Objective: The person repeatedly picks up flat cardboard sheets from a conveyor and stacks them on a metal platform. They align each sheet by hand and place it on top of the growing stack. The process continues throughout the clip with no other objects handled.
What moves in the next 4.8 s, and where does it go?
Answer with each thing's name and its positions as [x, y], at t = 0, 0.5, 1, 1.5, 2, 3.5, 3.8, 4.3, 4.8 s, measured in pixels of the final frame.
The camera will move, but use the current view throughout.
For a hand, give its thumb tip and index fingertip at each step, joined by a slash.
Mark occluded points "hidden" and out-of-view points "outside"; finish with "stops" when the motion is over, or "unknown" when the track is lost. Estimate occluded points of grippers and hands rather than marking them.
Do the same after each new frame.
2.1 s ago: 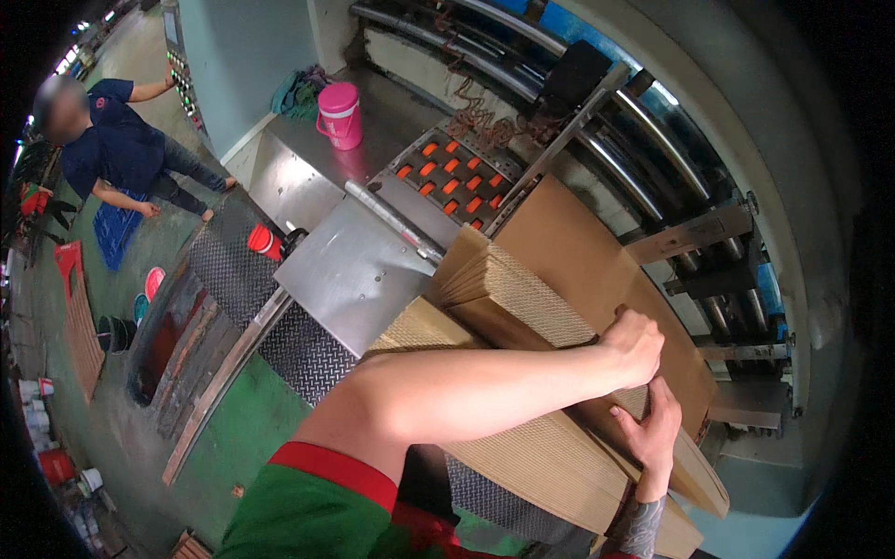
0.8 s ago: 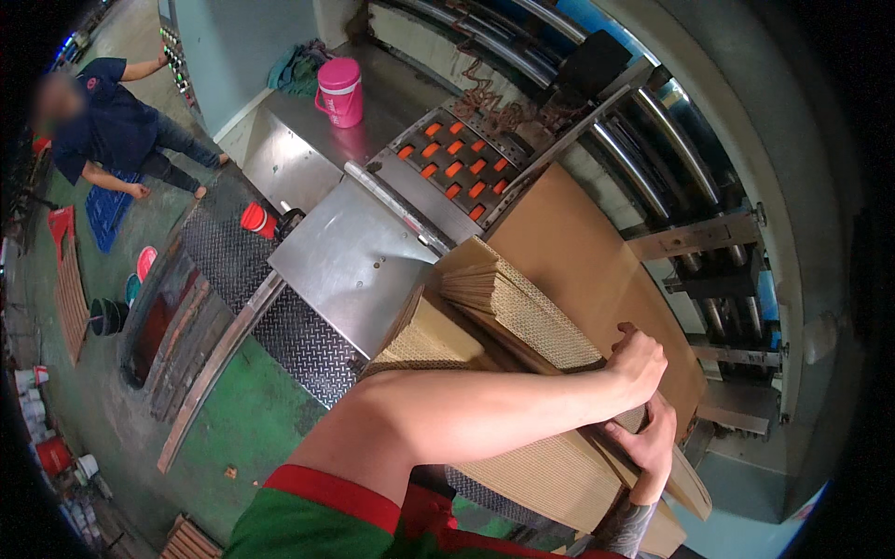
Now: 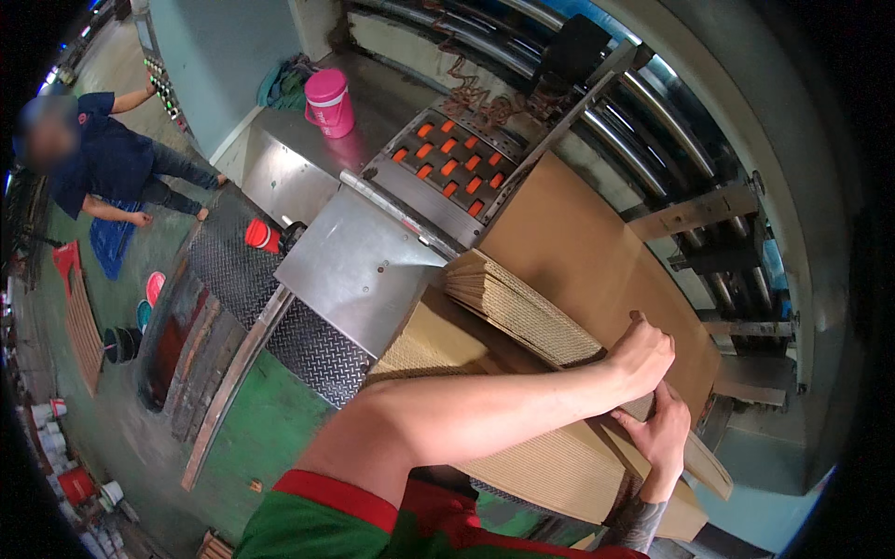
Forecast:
thin bundle of cardboard sheets: [564, 337] [563, 356] [567, 381] [577, 354] [582, 348] [583, 341] [590, 340] [593, 363] [608, 381]
left hand: [652, 359]/[649, 344] [643, 378]/[645, 361] [408, 460]/[420, 380] [441, 360]/[457, 340] [451, 347]/[467, 328] [449, 334]/[462, 315] [436, 333]/[449, 316] [403, 362]/[433, 325] [452, 258]/[463, 220]
right hand: [611, 418]/[646, 389] [598, 422]/[641, 415] [597, 432]/[630, 414] [614, 415]/[648, 398] [625, 411]/[655, 386] [628, 402]/[656, 382] [626, 396]/[654, 368] [623, 403]/[650, 380] [616, 404]/[659, 358]

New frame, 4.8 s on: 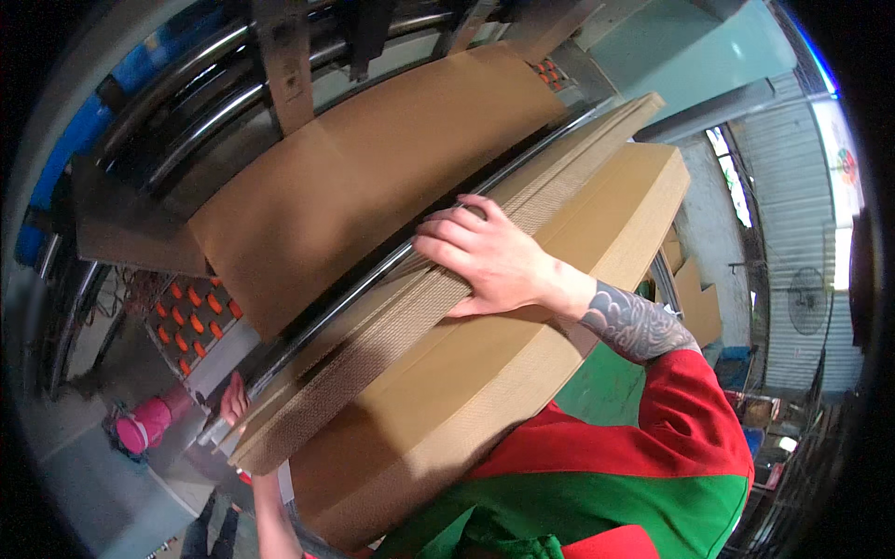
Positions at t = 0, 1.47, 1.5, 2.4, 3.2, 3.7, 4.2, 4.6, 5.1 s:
thin bundle of cardboard sheets: [427, 286] [341, 190] [342, 190] [375, 192] [373, 178] [370, 180] [382, 173] [379, 173] [372, 159]
left hand: [268, 405]/[235, 379] [122, 466]/[97, 436] [126, 462]/[101, 435] [252, 365]/[250, 365] [231, 311]/[214, 318] [243, 323]/[250, 316] [243, 322]/[248, 313] [245, 313]/[249, 310] [302, 364]/[286, 356]
right hand: [448, 318]/[417, 239] [517, 177]/[489, 177] [514, 178]/[485, 175] [501, 157]/[494, 169] [487, 139]/[480, 146] [487, 144]/[476, 146] [482, 136]/[476, 141] [480, 140]/[475, 148] [514, 161]/[518, 158]

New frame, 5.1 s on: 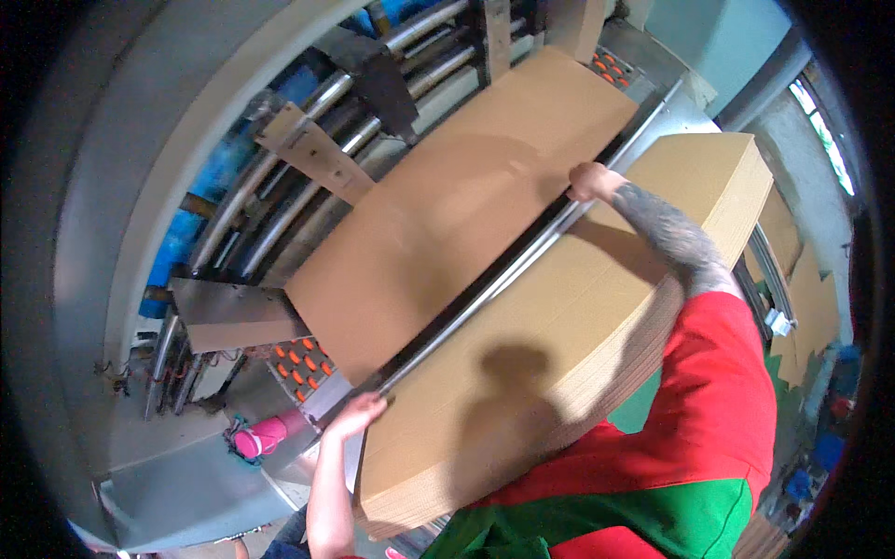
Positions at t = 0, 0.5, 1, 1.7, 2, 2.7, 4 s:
thick bundle of cardboard sheets: [559, 342] [555, 344] [492, 349] [473, 358] [489, 342] [494, 331] [488, 324]
left hand: [383, 405]/[376, 396] [326, 517]/[329, 487] [303, 492]/[299, 450] [331, 484]/[335, 432] [361, 467]/[360, 436] [389, 474]/[355, 433] [364, 452]/[356, 411]
right hand: [575, 197]/[581, 190] [628, 371]/[600, 299] [596, 316]/[555, 237] [613, 280]/[578, 219] [626, 272]/[597, 208] [631, 266]/[604, 206] [626, 257]/[596, 194]

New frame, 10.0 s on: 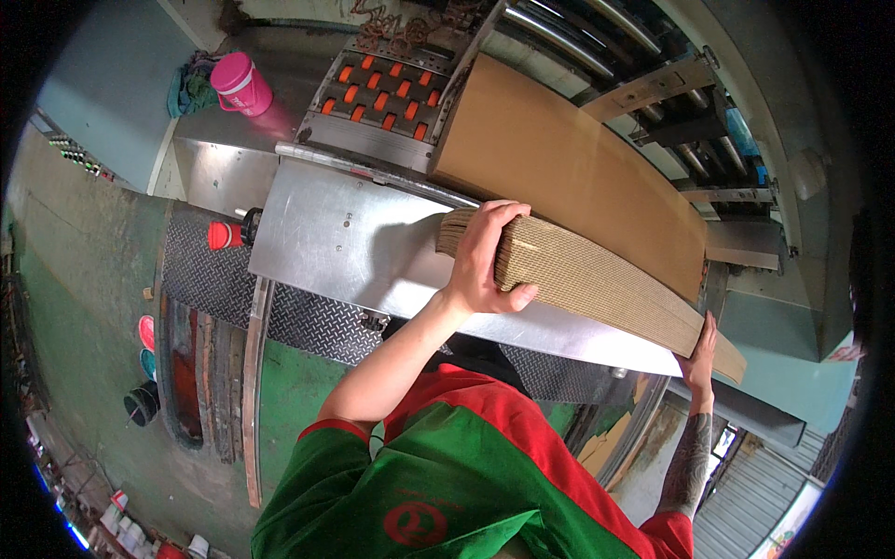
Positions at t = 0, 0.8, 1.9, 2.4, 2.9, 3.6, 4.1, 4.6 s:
thick bundle of cardboard sheets: [608, 286] [609, 291] [607, 291] [605, 289] [608, 288] [664, 318] [661, 310] [660, 311]
left hand: [538, 289]/[522, 209] [535, 293]/[519, 211] [535, 296]/[519, 211] [535, 295]/[519, 209] [537, 295]/[522, 211] [468, 225]/[474, 164] [480, 172]/[486, 129] [501, 157]/[510, 140]
right hand: [674, 345]/[707, 311] [672, 346]/[706, 312] [673, 347]/[706, 312] [673, 346]/[707, 311] [667, 358]/[706, 308] [603, 297]/[633, 245] [614, 239]/[620, 225] [630, 235]/[620, 226]

